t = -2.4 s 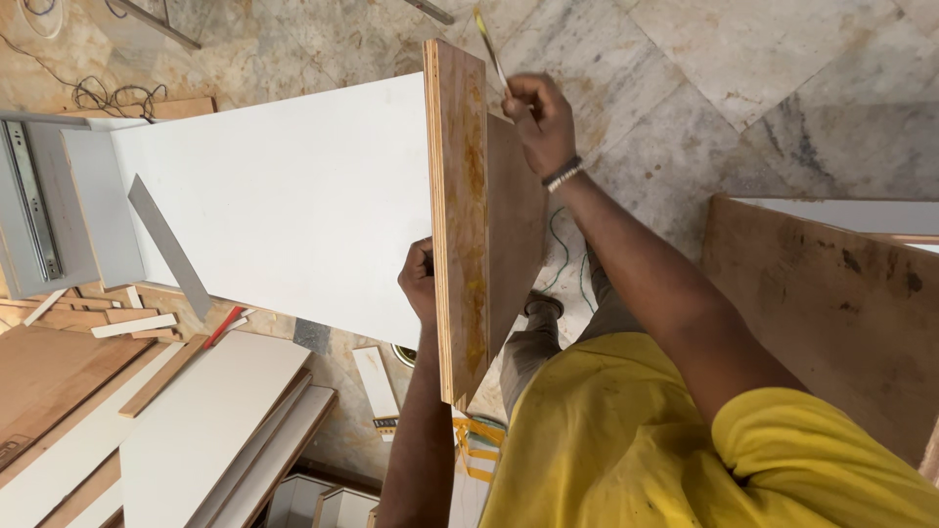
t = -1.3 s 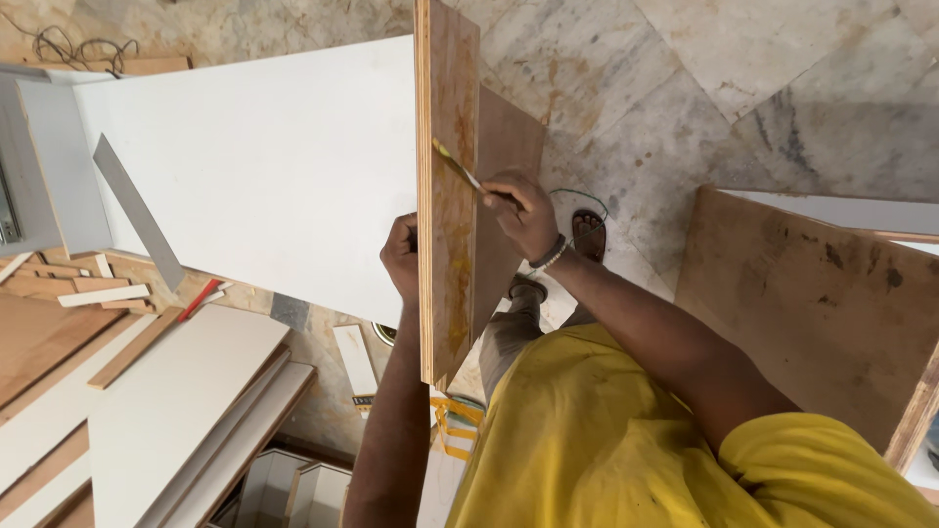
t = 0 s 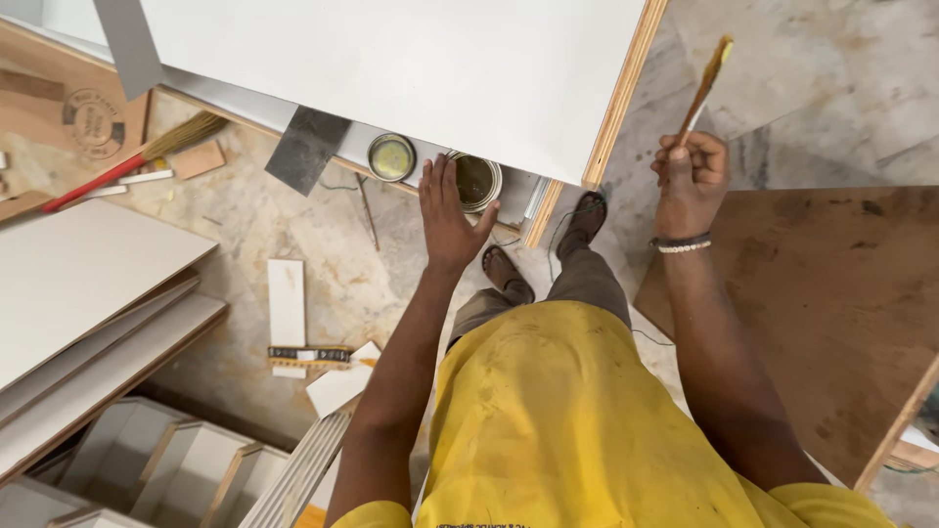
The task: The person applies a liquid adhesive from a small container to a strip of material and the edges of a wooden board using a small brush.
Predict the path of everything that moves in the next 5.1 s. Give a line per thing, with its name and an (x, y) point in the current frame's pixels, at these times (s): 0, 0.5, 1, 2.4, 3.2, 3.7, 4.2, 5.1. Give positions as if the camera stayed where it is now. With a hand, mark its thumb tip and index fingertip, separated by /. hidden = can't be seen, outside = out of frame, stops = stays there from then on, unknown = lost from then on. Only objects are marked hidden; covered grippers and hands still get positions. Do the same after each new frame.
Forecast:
thin wooden glue applicator stick: (701, 97) (675, 76) (653, 60) (627, 115) (604, 184) (597, 201) (583, 168) (624, 202)
left hand: (495, 199)/(450, 161) (494, 226)/(446, 196) (651, 235)/(605, 186) (659, 209)/(597, 133) (652, 238)/(610, 152) (633, 265)/(607, 167) (568, 235)/(576, 157) (612, 214)/(619, 168)
right hand: (678, 146)/(686, 138) (669, 124)/(671, 112) (652, 104)/(650, 89) (634, 145)/(637, 131) (617, 204)/(622, 189) (604, 225)/(611, 211) (586, 218)/(592, 194) (622, 252)/(626, 217)

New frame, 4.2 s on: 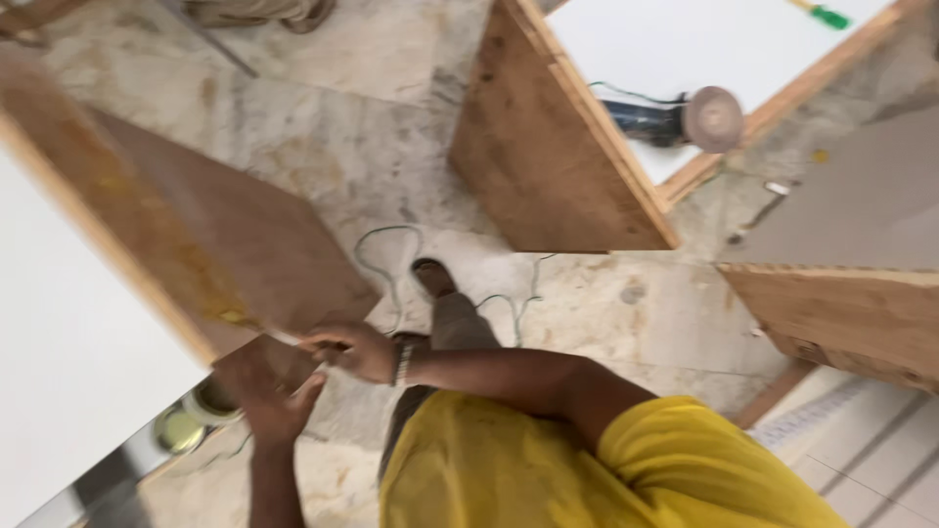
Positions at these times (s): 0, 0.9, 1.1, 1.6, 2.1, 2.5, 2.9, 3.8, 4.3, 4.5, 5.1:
thin wooden glue applicator stick: (276, 334) (292, 344) (287, 312) (271, 320) (258, 315) (254, 320) (291, 323) (307, 325) (271, 241) (249, 230) (230, 176)
left hand: (329, 372)/(263, 336) (287, 364)/(282, 318) (286, 366)/(282, 317) (282, 362)/(279, 316) (278, 361)/(272, 312) (281, 360)/(275, 314) (281, 359)/(268, 312) (273, 355)/(267, 310) (256, 345)/(268, 306) (262, 339)/(271, 305) (290, 320)/(289, 300)
right hand: (321, 352)/(308, 334) (330, 368)/(310, 344) (329, 356)/(313, 329) (318, 359)/(302, 334) (308, 344)/(289, 325) (310, 345)/(293, 328) (331, 339)/(317, 344) (344, 350)/(330, 361) (309, 263)/(297, 251) (290, 254)/(273, 239) (268, 197)/(259, 189)

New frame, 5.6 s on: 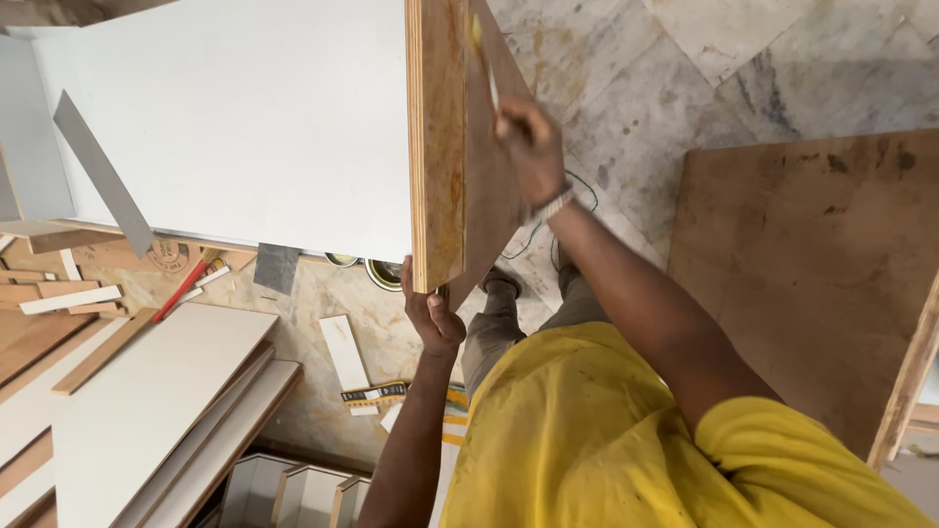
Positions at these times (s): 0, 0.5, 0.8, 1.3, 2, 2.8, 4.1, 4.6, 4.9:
thin wooden glue applicator stick: (487, 69) outside outside outside (454, 6) (482, 124) (419, 272) (416, 271) (407, 272)
left hand: (433, 297)/(441, 261) (406, 291)/(423, 249) (327, 167)/(406, 122) outside outside/(402, 10) (289, 241)/(381, 198) (408, 299)/(425, 289) (435, 307)/(447, 300) (438, 305)/(449, 299)
right hand: (496, 130)/(497, 111) (482, 28)/(479, 5) outside outside (493, 4)/outside (514, 149)/(512, 141) (447, 300)/(440, 278) (436, 315)/(436, 295) (430, 315)/(427, 299)

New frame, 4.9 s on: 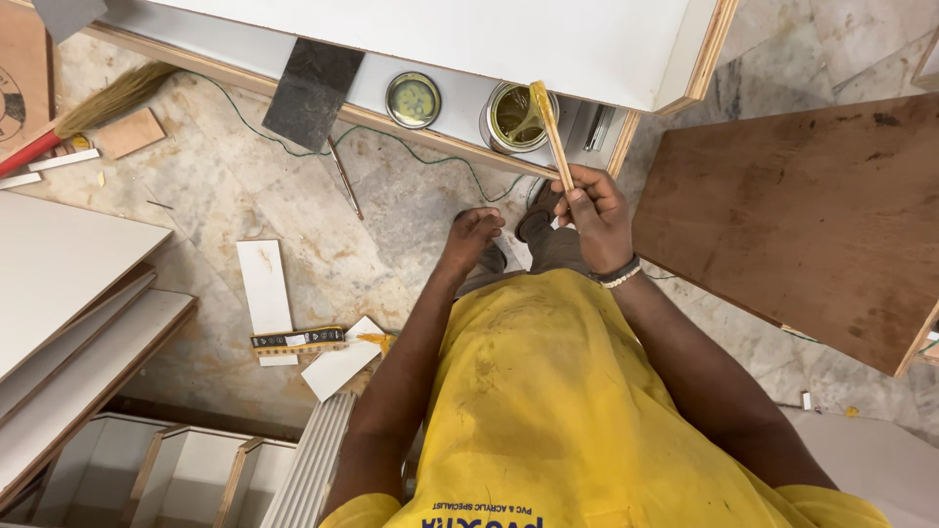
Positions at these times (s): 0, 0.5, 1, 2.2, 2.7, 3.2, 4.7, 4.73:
thin wooden glue applicator stick: (555, 138) (563, 163) (550, 163) (524, 162) (709, 65) (589, 89) (609, 117) (612, 111)
left hand: (493, 218)/(497, 216) (532, 168)/(471, 110) (533, 174)/(481, 119) (511, 207)/(486, 176) (532, 149)/(528, 157) outside outside outside
right hand: (575, 190)/(566, 174) (579, 202)/(559, 193) (570, 192)/(536, 200) (558, 203)/(535, 206) (706, 114)/(678, 124) (604, 112)/(587, 135) (620, 126)/(619, 117) (620, 121)/(619, 113)

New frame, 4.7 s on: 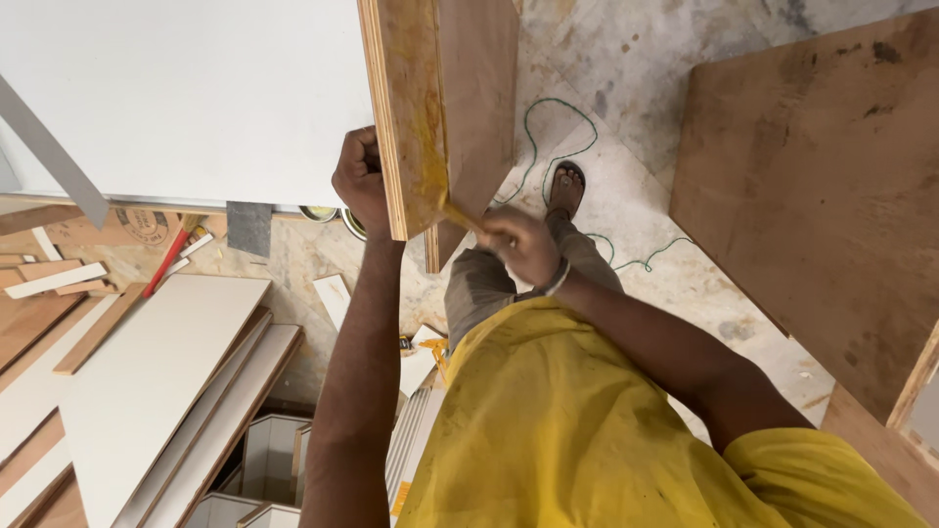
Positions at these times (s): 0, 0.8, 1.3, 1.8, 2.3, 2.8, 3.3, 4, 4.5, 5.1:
thin wooden glue applicator stick: (469, 223) (460, 197) (447, 112) (454, 191) (447, 204) (443, 211) (430, 215) (441, 147) outside outside
left hand: (398, 133)/(387, 136) (399, 133)/(387, 136) (399, 133)/(387, 134) (396, 134)/(386, 140) (394, 138)/(383, 144) (394, 142)/(383, 145) (402, 138)/(390, 139) (400, 145)/(392, 139) (400, 113)/(397, 120) (394, 92)/(395, 99)
right hand: (481, 231)/(479, 221) (473, 215)/(466, 203) (472, 157)/(461, 152) (472, 217)/(460, 211) (464, 241)/(450, 241) (456, 258)/(441, 259) (444, 271)/(427, 275) (470, 201)/(458, 208) (501, 41)/(488, 48) outside

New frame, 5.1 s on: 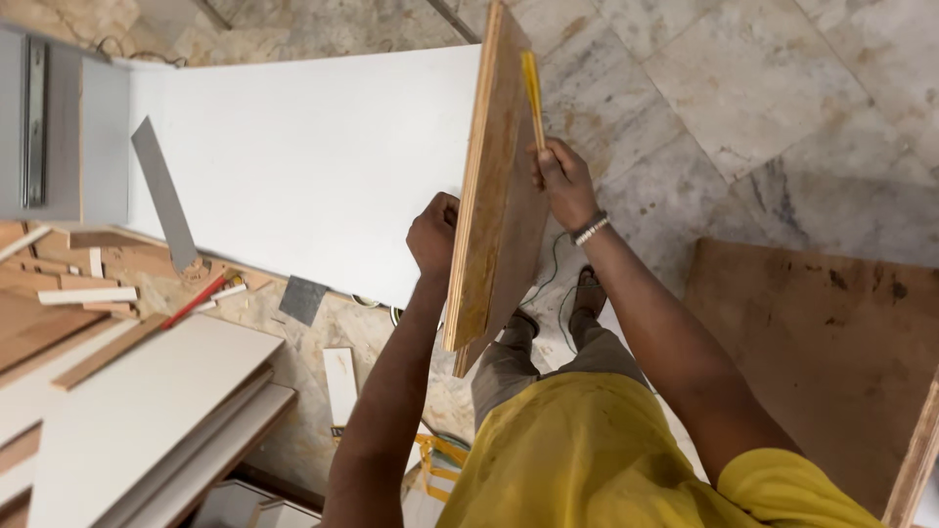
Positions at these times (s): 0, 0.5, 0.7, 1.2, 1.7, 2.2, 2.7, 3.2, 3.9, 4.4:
thin wooden glue applicator stick: (536, 111) (518, 82) (511, 135) (516, 62) (511, 64) (513, 61) (501, 84) (509, 88) (514, 131) (575, 112)
left hand: (457, 210)/(457, 215) (451, 206)/(450, 213) (443, 187)/(442, 197) (443, 180)/(438, 193) (447, 180)/(440, 192) (447, 180)/(440, 189) (445, 176)/(439, 187) (443, 180)/(436, 189) (440, 166)/(437, 177) (458, 158)/(447, 182)
right hand: (540, 149)/(528, 151) (526, 125)/(523, 121) (523, 155)/(522, 145) (528, 91)/(529, 76) (523, 85)/(525, 72) (523, 83)/(524, 71) (519, 93)/(520, 82) (522, 118)/(520, 105) (507, 155)/(517, 145) (576, 157)/(586, 148)

